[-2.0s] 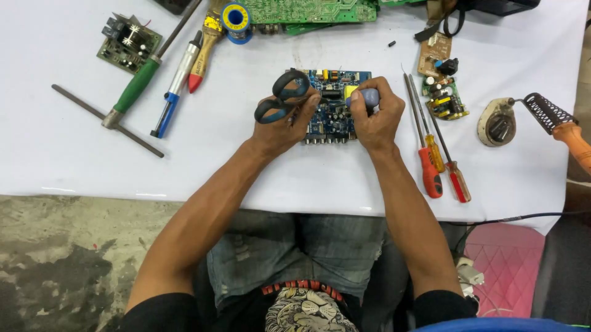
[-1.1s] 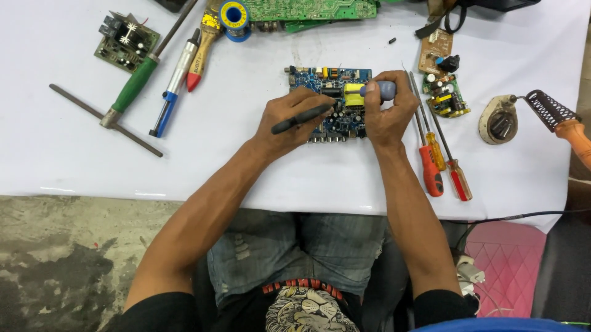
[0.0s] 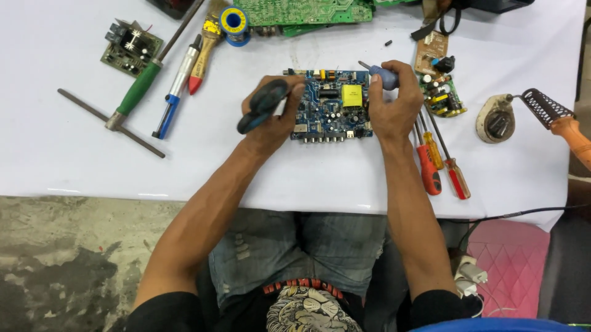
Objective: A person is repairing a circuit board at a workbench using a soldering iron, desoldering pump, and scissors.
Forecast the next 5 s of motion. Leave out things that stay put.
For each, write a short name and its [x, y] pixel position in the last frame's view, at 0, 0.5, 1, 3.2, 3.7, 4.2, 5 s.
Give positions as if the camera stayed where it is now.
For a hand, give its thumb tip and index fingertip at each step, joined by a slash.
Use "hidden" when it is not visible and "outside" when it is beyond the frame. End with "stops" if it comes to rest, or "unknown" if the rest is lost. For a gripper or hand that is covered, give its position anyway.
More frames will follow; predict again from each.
black-handled scissors: [270, 101] [257, 90] [263, 108] [253, 117] stops
stubby blue screwdriver: [381, 76] [384, 95] [385, 89] [390, 97] stops
blue circuit board: [328, 106] [328, 106] [328, 106] hidden hidden [306, 6] [306, 6]
long tan circuit board with green underside: hidden hidden hidden [416, 67] [329, 115] [337, 107] [337, 97]
left hand: [305, 85]/[307, 80] [289, 84]/[290, 78] [266, 97]/[271, 96] unknown
right hand: [376, 75]/[382, 64] [382, 95]/[393, 97] [380, 89]/[390, 89] [423, 102]/[422, 41] [347, 140]/[336, 97] [342, 97]/[337, 112] [450, 86]/[449, 73]

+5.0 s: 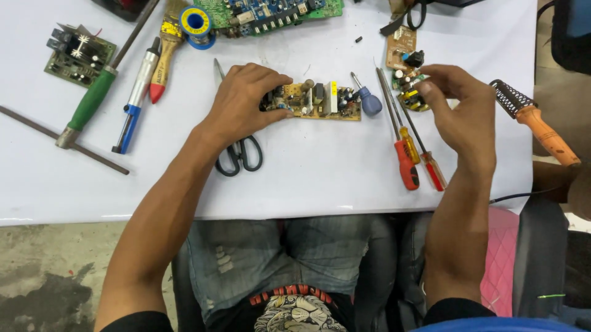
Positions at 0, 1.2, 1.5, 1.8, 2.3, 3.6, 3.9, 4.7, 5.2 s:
long screwdriver with red and black handle: [401, 146] [415, 139] [405, 139] [411, 139] [407, 141] [345, 74] [403, 77] [428, 65] [421, 89]
blue and silver desoldering pump: [137, 96] [137, 96] [137, 96] [137, 96] [124, 91] [287, 88] [261, 85] [252, 96] [260, 103]
left hand: [290, 114]/[288, 80] [177, 122]/[170, 107] [159, 128]/[128, 110] [164, 107]/[132, 86] [148, 104]/[130, 88] [319, 105]/[311, 77] [290, 92]/[284, 80] [279, 92]/[269, 86] [283, 99]/[276, 95]
right hand: [422, 86]/[420, 72] [416, 163]/[427, 144] [415, 166]/[422, 144] [423, 161]/[429, 143] [417, 163]/[422, 144] [334, 105]/[348, 98] [416, 110]/[414, 79] [391, 61]/[400, 56] [376, 84]/[369, 90]

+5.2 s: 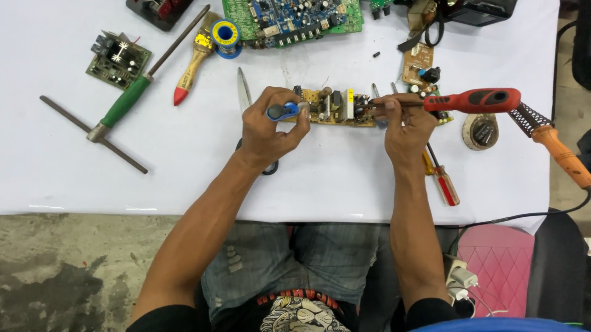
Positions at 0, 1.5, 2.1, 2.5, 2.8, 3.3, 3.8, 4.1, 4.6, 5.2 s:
long screwdriver with red and black handle: [438, 103] [437, 105] [436, 104] [441, 111] [440, 108] [460, 104] [451, 103] [455, 105] [469, 109] [461, 102]
blue and silver desoldering pump: [287, 110] [279, 100] [274, 97] [273, 110] [291, 112] stops
right hand: [393, 97]/[386, 102] [380, 97]/[374, 102] [382, 99]/[373, 106] [388, 98]/[376, 106] [388, 98]/[375, 107] [405, 100]/[392, 111] [399, 100]/[388, 111] [408, 97]/[397, 109] [429, 92]/[416, 101] [411, 96]/[398, 106]

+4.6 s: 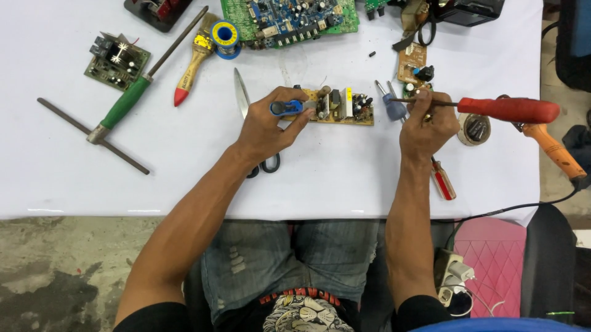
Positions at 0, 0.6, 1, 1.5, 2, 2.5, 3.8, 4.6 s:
long screwdriver with red and black handle: [466, 105] [458, 99] [457, 98] [446, 120] [430, 110] [428, 111] [464, 123] [426, 139]
right hand: [427, 90]/[415, 99] [410, 93]/[397, 104] [409, 94]/[396, 104] [397, 102]/[385, 106] [385, 95]/[375, 103] [383, 96]/[373, 103] [417, 100]/[400, 104] [372, 119]/[363, 117]

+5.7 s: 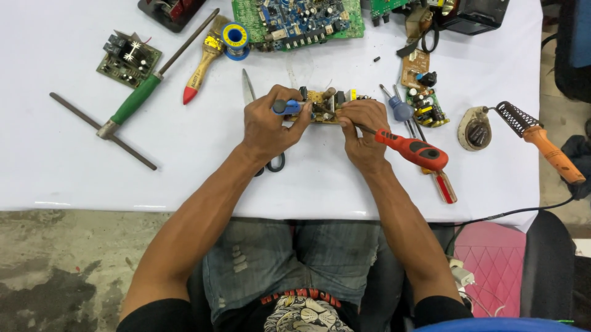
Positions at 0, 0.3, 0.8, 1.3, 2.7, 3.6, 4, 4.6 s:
long screwdriver with red and black handle: [383, 136] [386, 136] [385, 137] [386, 136] [411, 126] [419, 135] [430, 117] [430, 113]
blue and silver desoldering pump: [291, 107] [292, 108] [294, 110] [296, 116] [301, 117] [300, 115] stops
left hand: [308, 103]/[300, 101] [309, 103]/[302, 101] [309, 105]/[303, 103] [316, 111]/[310, 105] stops
right hand: [340, 119]/[339, 117] [338, 119]/[337, 117] [337, 119]/[336, 117] [341, 116]/[340, 116] [367, 109]/[363, 112] [376, 116]/[369, 117] [391, 100]/[380, 106] [389, 99]/[378, 106]

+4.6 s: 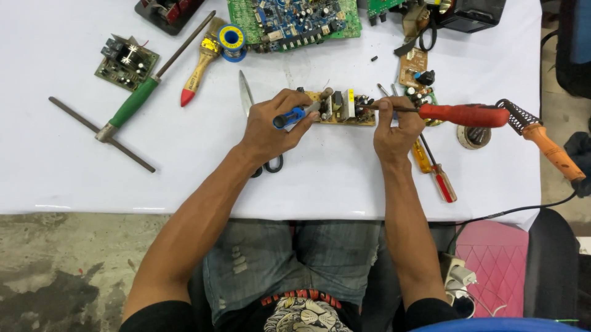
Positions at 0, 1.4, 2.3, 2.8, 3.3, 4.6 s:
long screwdriver with red and black handle: [428, 112] [400, 134] [436, 124] [433, 113] [456, 100] [451, 102]
right hand: [387, 98]/[377, 105] [365, 112]/[359, 116] [395, 102]/[380, 105] [391, 100]/[377, 107] [414, 98]/[397, 111] [413, 95]/[397, 109]

